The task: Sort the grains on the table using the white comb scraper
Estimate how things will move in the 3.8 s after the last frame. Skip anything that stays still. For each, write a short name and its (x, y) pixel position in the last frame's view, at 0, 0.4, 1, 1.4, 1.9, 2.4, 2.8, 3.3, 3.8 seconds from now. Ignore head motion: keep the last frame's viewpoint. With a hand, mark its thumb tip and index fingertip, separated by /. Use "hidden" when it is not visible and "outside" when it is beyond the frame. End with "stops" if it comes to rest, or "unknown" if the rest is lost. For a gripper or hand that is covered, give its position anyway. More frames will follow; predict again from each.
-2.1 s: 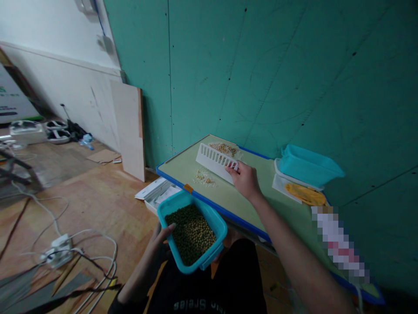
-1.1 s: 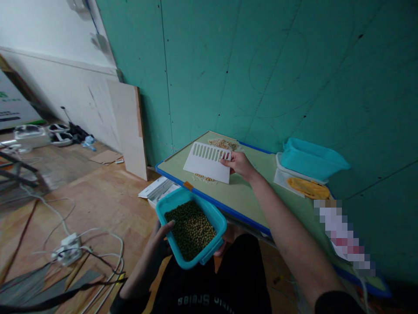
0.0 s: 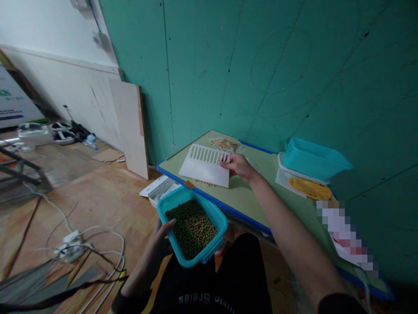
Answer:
white comb scraper: (205, 166) (203, 166) (209, 165) (205, 167) (204, 168) (232, 177) (243, 186) (242, 189) (241, 192)
right hand: (215, 163)/(219, 163) (213, 164)/(216, 164) (219, 163)/(221, 163) (216, 166)/(218, 166) (215, 166)/(217, 166) (243, 175)/(247, 174) (254, 187)/(257, 186) (255, 188)/(256, 189) (254, 189)/(254, 190)

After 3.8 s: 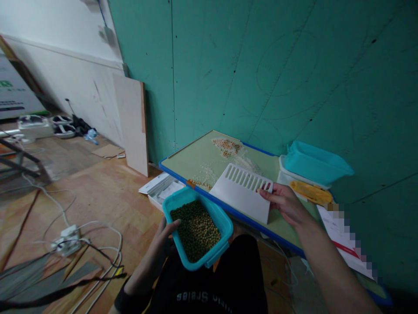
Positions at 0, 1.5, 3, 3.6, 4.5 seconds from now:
white comb scraper: (242, 193) (245, 177) (243, 184) (234, 180) (266, 204)
right hand: (256, 190)/(255, 192) (253, 178)/(257, 178) (253, 185)/(255, 185) (243, 181)/(248, 181) (281, 208)/(278, 206)

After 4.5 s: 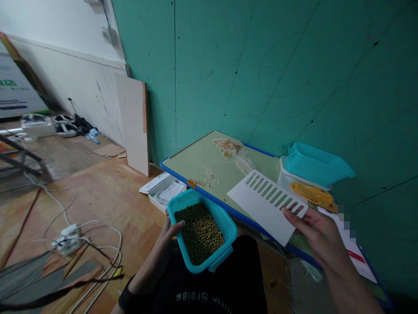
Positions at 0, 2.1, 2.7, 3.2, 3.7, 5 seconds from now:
white comb scraper: (268, 205) (228, 185) (217, 178) (233, 177) (227, 165) (215, 172)
teal container of beans: (201, 230) (190, 221) stops
left hand: (185, 219)/(179, 209) (173, 215)/(172, 208) stops
right hand: (282, 209)/(279, 207) (236, 188)/(239, 189) (224, 180)/(228, 181) (239, 175)/(244, 177) (232, 165)/(238, 166) (222, 171)/(227, 173)

